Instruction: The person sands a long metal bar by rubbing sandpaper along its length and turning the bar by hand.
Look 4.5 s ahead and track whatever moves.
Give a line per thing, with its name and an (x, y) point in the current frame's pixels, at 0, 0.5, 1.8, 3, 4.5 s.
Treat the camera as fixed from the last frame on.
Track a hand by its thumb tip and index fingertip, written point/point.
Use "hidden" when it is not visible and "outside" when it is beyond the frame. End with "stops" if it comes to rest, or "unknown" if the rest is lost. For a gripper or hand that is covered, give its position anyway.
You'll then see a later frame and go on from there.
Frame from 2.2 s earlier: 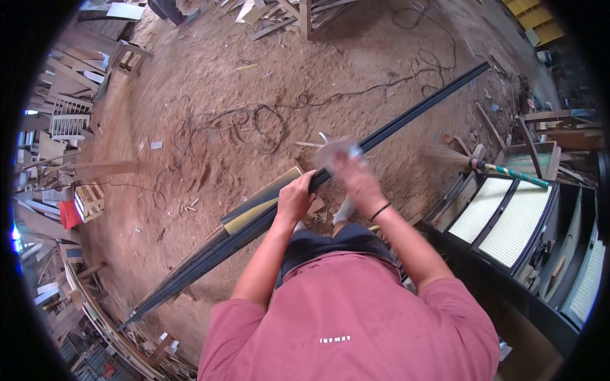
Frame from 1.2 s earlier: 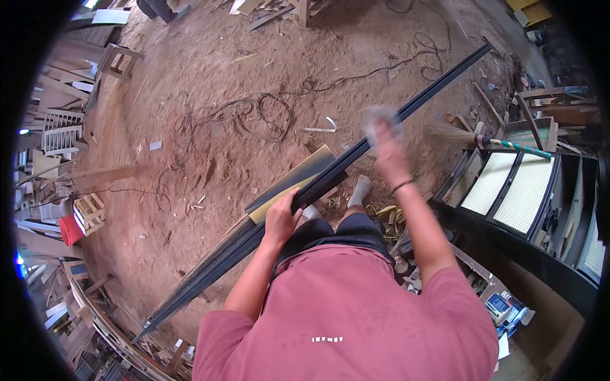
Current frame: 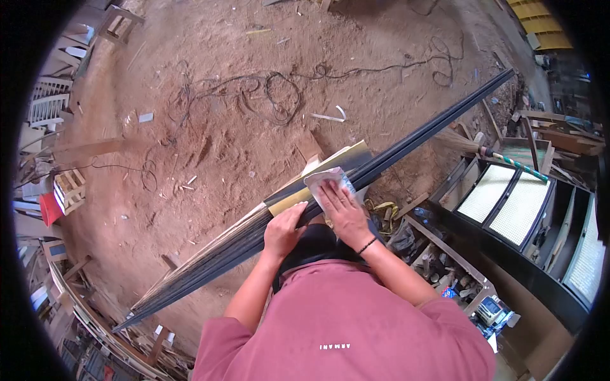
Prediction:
grey sandpaper sheet: (329, 187) (336, 183) (300, 210) (332, 196) (221, 263)
left hand: (306, 224)/(305, 203) (304, 227)/(306, 203) (276, 244)/(267, 227) (254, 256)/(246, 242) (213, 281)/(207, 265)
right hand: (337, 208)/(323, 186) (344, 204)/(332, 182) (308, 228)/(291, 212) (329, 213)/(322, 190) (231, 278)/(217, 263)

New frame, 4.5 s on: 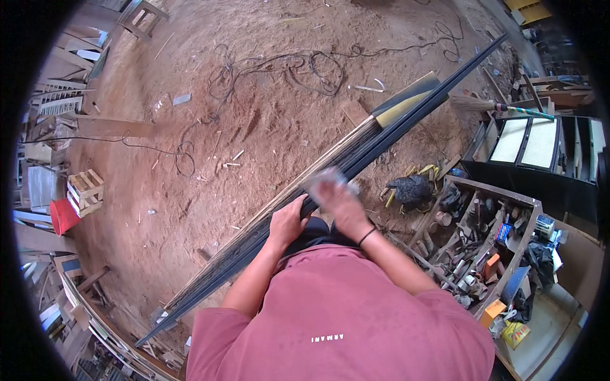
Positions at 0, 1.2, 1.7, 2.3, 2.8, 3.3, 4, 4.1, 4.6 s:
grey sandpaper sheet: (326, 185) (358, 156) (343, 165) (291, 210) (261, 237) (242, 252) (253, 241) (271, 228) (269, 232)
left hand: (310, 216)/(304, 195) (285, 235)/(276, 220) (272, 245)/(262, 233) (237, 275)/(229, 260) (230, 280)/(222, 266) (219, 288)/(212, 274) (219, 287)/(212, 275) (220, 288)/(213, 276) (211, 296)/(203, 284)
right hand: (335, 204)/(322, 184) (355, 172)/(350, 150) (345, 184)/(333, 163) (294, 224)/(282, 208) (267, 252)/(254, 238) (248, 264)/(234, 252) (262, 254)/(244, 240) (276, 241)/(262, 225) (272, 245)/(256, 233)

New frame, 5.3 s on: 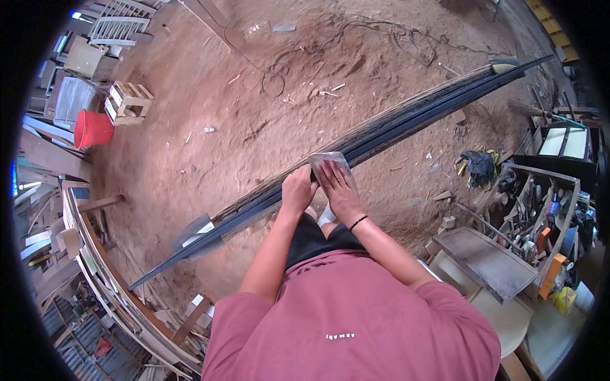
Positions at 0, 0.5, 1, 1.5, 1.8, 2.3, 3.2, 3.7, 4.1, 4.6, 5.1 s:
grey sandpaper sheet: (331, 169) (320, 169) (284, 191) (256, 204) (313, 165) (294, 182) (310, 170) (292, 180) (261, 202) (233, 217) (230, 218)
left hand: (317, 185)/(312, 167) (306, 190)/(300, 172) (271, 210)/(266, 193) (249, 224)/(245, 208) (245, 225)/(241, 208) (244, 226)/(240, 211) (227, 236)/(221, 221) (217, 241)/(210, 227) (211, 243)/(204, 232) (211, 243)/(202, 233) (192, 254)/(185, 244)
right hand: (332, 188)/(320, 167) (325, 188)/(313, 165) (287, 210)/(275, 191) (267, 214)/(254, 195) (313, 181)/(303, 158) (293, 200)/(281, 178) (305, 193)/(294, 170) (292, 202)/(279, 179) (266, 218)/(250, 198) (238, 233)/(226, 215) (235, 232)/(223, 213)

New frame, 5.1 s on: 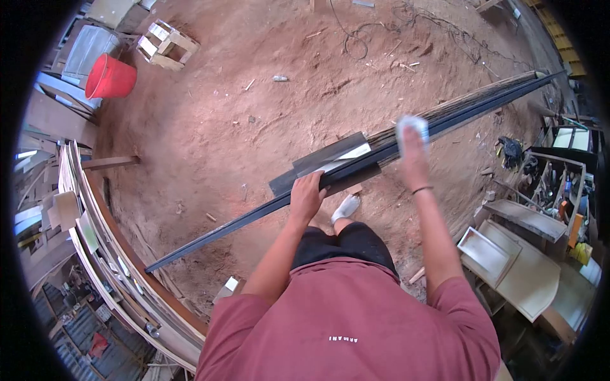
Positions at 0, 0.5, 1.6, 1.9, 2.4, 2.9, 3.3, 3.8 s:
grey sandpaper sheet: (413, 133) (383, 148) (369, 153) (359, 157) (357, 160) (346, 163) (295, 191) (298, 182)
left hand: (328, 187)/(322, 171) (316, 195)/(311, 178) (297, 202)/(296, 185) (292, 203)/(291, 186) (276, 214)/(276, 197) (275, 214)/(273, 198) (263, 219)/(262, 207) (243, 227)/(238, 215)
right hand: (409, 152)/(405, 127) (380, 166)/(375, 141) (361, 172)/(359, 149) (354, 175)/(349, 153) (352, 180)/(348, 157) (342, 184)/(338, 161) (298, 205)/(289, 184) (300, 199)/(286, 178)

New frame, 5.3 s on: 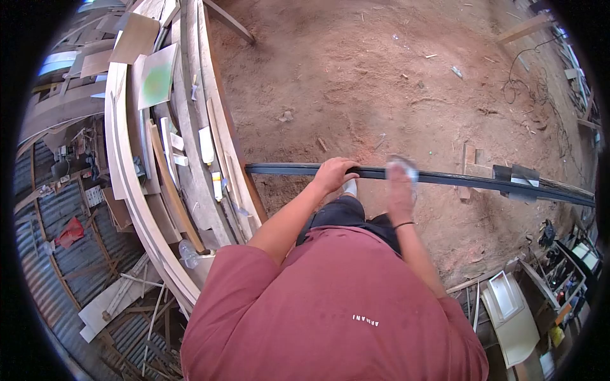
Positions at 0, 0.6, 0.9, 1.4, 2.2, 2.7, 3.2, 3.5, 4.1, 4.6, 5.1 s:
grey sandpaper sheet: (401, 172) (443, 173) (403, 175) (510, 184) (525, 188) (441, 180) (348, 174) (295, 170) (274, 164) (451, 176) (479, 266)
left hand: (358, 178)/(357, 166) (340, 171)/(340, 166) (344, 168)/(341, 163) (405, 171)/(400, 168) (470, 180)/(466, 176) (364, 169)/(361, 167) (266, 186)/(279, 170) (263, 182)/(272, 161) (256, 178)/(272, 159) (268, 161)/(266, 172) (459, 197)/(468, 172)
right hand: (396, 189)/(394, 166) (432, 186)/(439, 166) (397, 189)/(398, 168) (502, 196)/(509, 177) (516, 200)/(524, 183) (447, 198)/(434, 181) (356, 190)/(338, 177) (304, 185)/(287, 173) (290, 178)/(277, 165) (467, 175)/(453, 168) (485, 263)/(481, 259)

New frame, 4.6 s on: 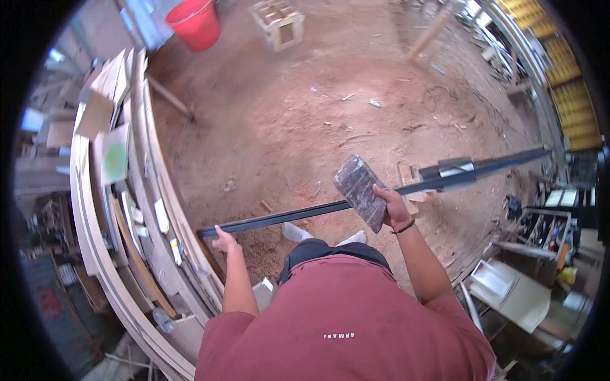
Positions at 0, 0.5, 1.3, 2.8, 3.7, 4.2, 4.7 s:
grey sandpaper sheet: (361, 191) (443, 263) hidden (517, 242) (533, 226) (536, 222) (541, 214)
left hand: (214, 224)/(216, 235) (389, 210)/(389, 184) (471, 193)/(482, 174) (530, 166)/(536, 156) (544, 161)/(549, 151) unknown
right hand: (374, 185)/(362, 184) (448, 258)/(443, 256) (434, 291)/(428, 293) (520, 237)/(515, 241) (535, 224)/(532, 226) (537, 219)/(535, 221) (542, 210)/(540, 212)

